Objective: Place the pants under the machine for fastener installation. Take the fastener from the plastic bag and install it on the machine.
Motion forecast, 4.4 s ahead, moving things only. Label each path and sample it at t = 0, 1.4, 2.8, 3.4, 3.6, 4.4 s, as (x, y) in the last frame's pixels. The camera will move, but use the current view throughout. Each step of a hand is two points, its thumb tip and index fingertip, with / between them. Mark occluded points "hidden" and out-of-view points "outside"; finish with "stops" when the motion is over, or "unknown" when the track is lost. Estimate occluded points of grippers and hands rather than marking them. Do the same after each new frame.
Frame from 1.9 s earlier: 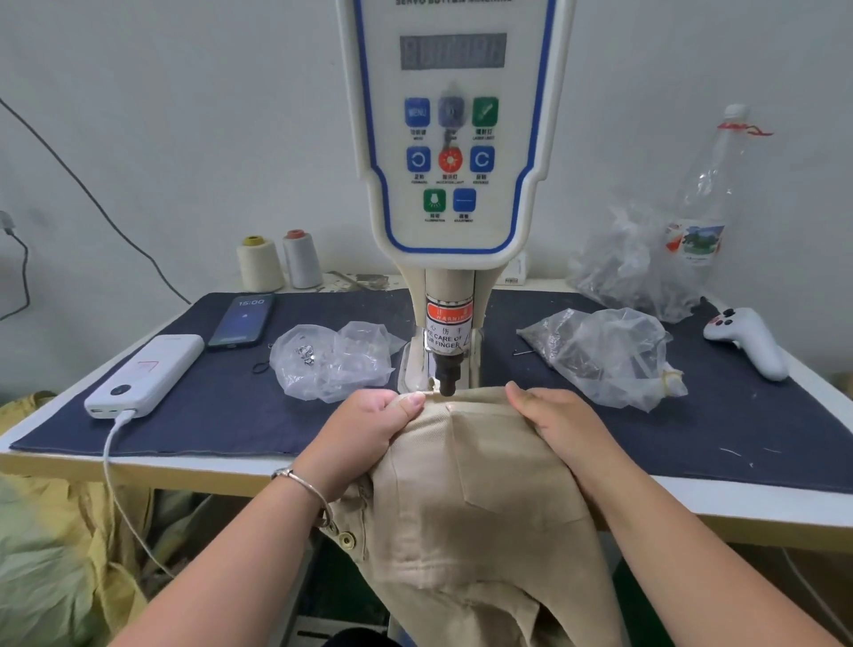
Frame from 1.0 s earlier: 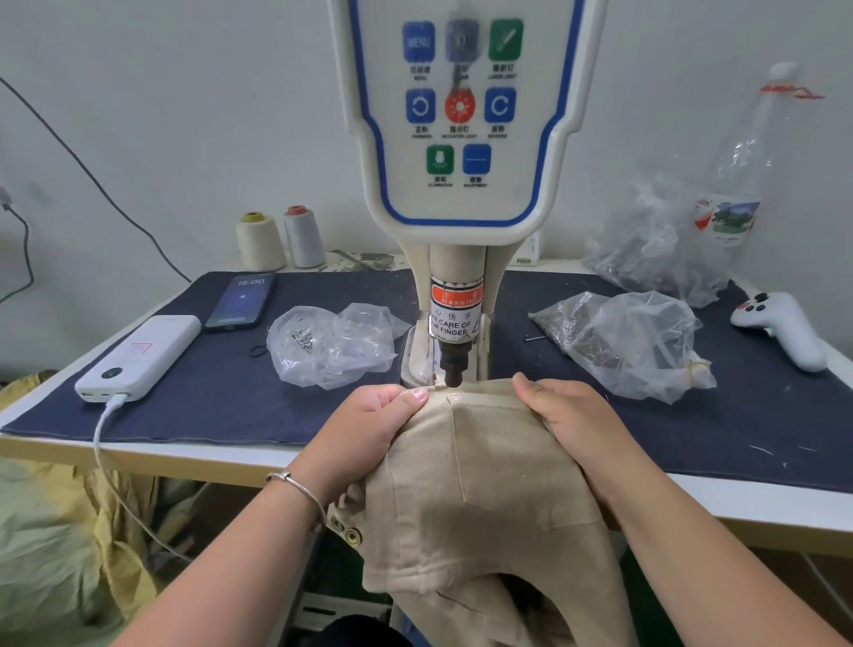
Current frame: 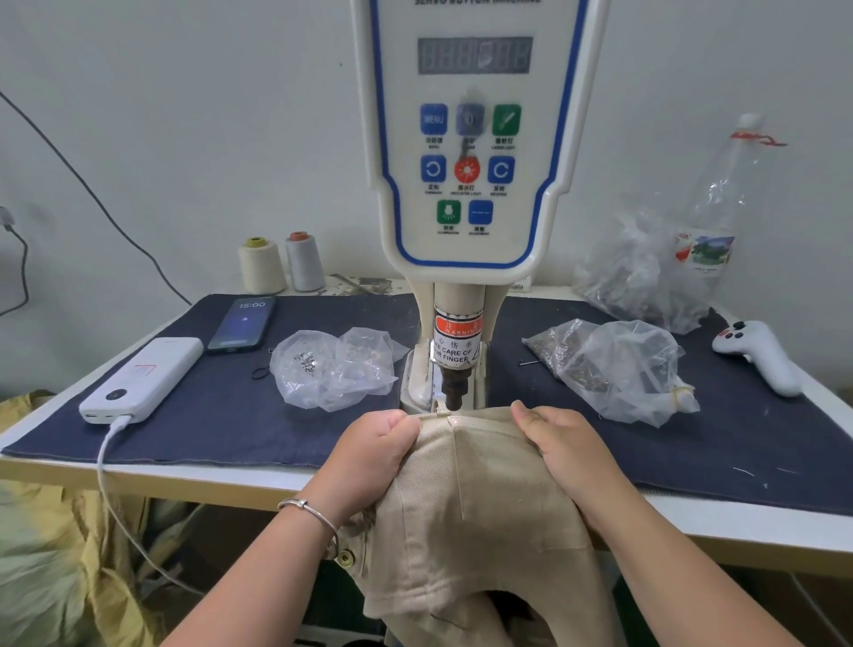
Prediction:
khaki pants: (480, 534) (486, 592) (470, 597) (425, 557) (383, 539) (379, 525)
left hand: (414, 416)/(389, 440) (406, 477)/(363, 506) (453, 513)/(473, 522) (407, 514)/(417, 486) (372, 467)/(378, 465) (353, 409)/(354, 419)
right hand: (510, 398)/(548, 438) (535, 448)/(495, 476) (542, 541)/(536, 510) (671, 369)/(659, 379) (671, 388)/(636, 379) (605, 391)/(604, 382)

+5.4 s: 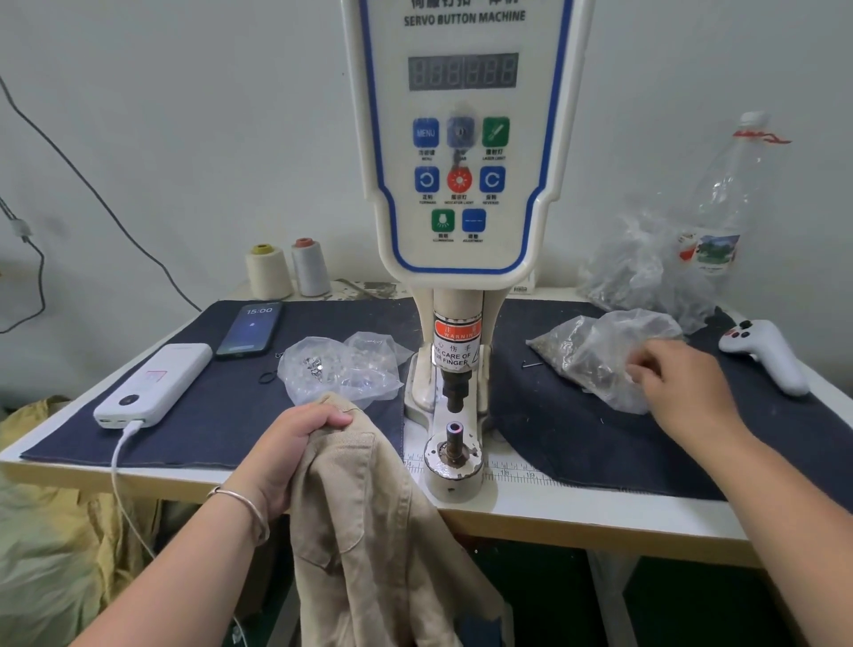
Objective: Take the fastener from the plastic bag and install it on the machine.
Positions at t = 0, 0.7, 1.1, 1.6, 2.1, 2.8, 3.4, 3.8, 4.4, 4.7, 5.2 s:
khaki pants: (373, 534) (373, 545) (377, 551) (378, 551) (378, 550) (379, 551) (377, 549) (373, 548) (334, 541) (333, 536) (327, 541)
small metal fastener cap: hidden (481, 412) (464, 413) (469, 410) (462, 408) hidden hidden hidden hidden hidden hidden
left hand: (350, 421)/(348, 433) (350, 422)/(349, 431) (349, 421)/(346, 431) (349, 422)/(348, 431) (350, 420)/(348, 432) (349, 422)/(349, 433) (349, 421)/(349, 432) (349, 420)/(347, 432) (325, 416)/(314, 442) (318, 418)/(310, 442) (321, 419)/(307, 442)
right hand: (639, 366)/(633, 371) (486, 418)/(482, 416) (464, 424)/(458, 420) (460, 416)/(460, 421) (452, 415)/(460, 424) (450, 416)/(449, 420) (455, 420)/(448, 416) (467, 446)/(453, 437) (342, 371)/(326, 359) (326, 360)/(323, 352) (334, 365)/(332, 351)

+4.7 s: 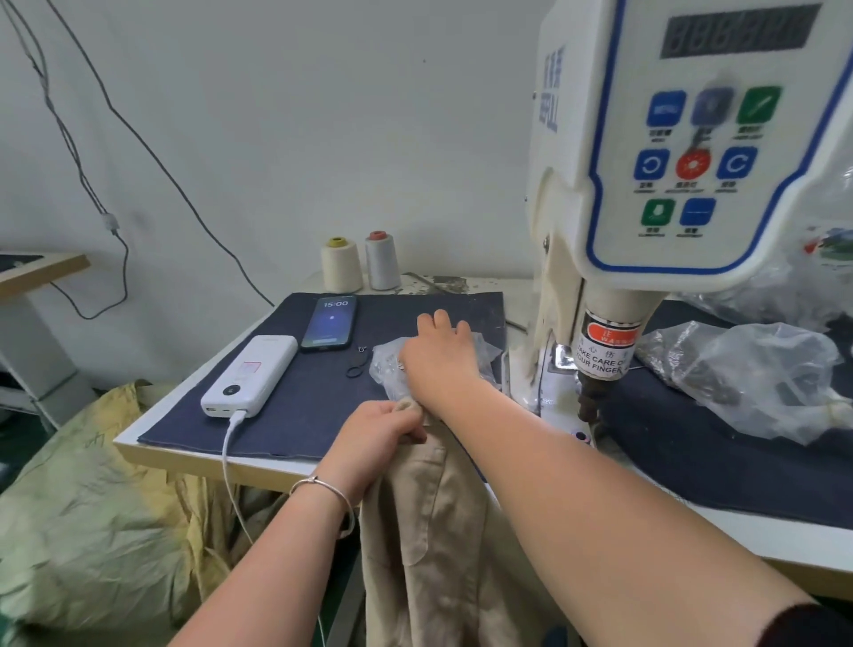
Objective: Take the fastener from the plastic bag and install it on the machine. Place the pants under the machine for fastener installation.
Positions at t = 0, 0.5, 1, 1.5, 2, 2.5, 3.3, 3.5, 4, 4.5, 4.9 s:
khaki pants: (446, 540) (444, 546) (442, 546) (441, 546) (448, 562) (453, 558) (452, 560) (455, 560) (465, 602) outside (665, 635)
small silver fastener back: hidden hidden hidden hidden (616, 482) (589, 426) (585, 428) (586, 428) (589, 440) stops
left hand: (420, 416)/(420, 442) (425, 418)/(419, 442) (423, 420)/(415, 444) (421, 421)/(412, 443) (420, 427)/(414, 441) (423, 433)/(416, 433) (422, 434)/(408, 432) (422, 435)/(408, 433) (476, 492)/(456, 483) (638, 561)/(646, 556) (596, 576)/(590, 542)
right hand: (418, 357)/(412, 348) (424, 361)/(419, 347) (422, 359)/(413, 350) (426, 341)/(423, 338) (612, 481)/(614, 493) (589, 421)/(593, 429) (574, 428)/(591, 431) (580, 422)/(591, 430) (637, 586)/(640, 583) outside/(598, 634) (720, 579)/(639, 535)

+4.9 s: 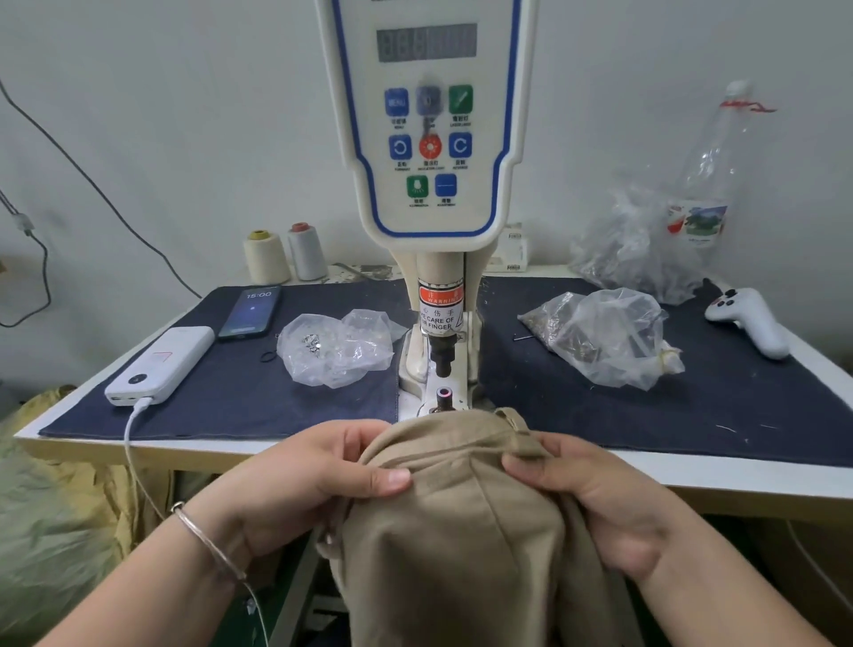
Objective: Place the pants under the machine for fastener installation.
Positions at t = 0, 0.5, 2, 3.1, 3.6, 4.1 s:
khaki pants: (467, 534) (465, 500) (467, 506) (468, 502) (461, 510) (453, 559)
small metal fastener cap: hidden hidden hidden (444, 391) (452, 433) (449, 521)
left hand: (412, 493)/(430, 474) (415, 383)/(399, 400) (401, 395)/(387, 410) (407, 395)/(390, 410) (413, 425)/(385, 438) (407, 531)/(413, 531)
right hand: (498, 480)/(463, 461) (468, 358)/(479, 381) (475, 368)/(479, 406) (476, 366)/(474, 404) (482, 388)/(463, 418) (502, 459)/(454, 467)

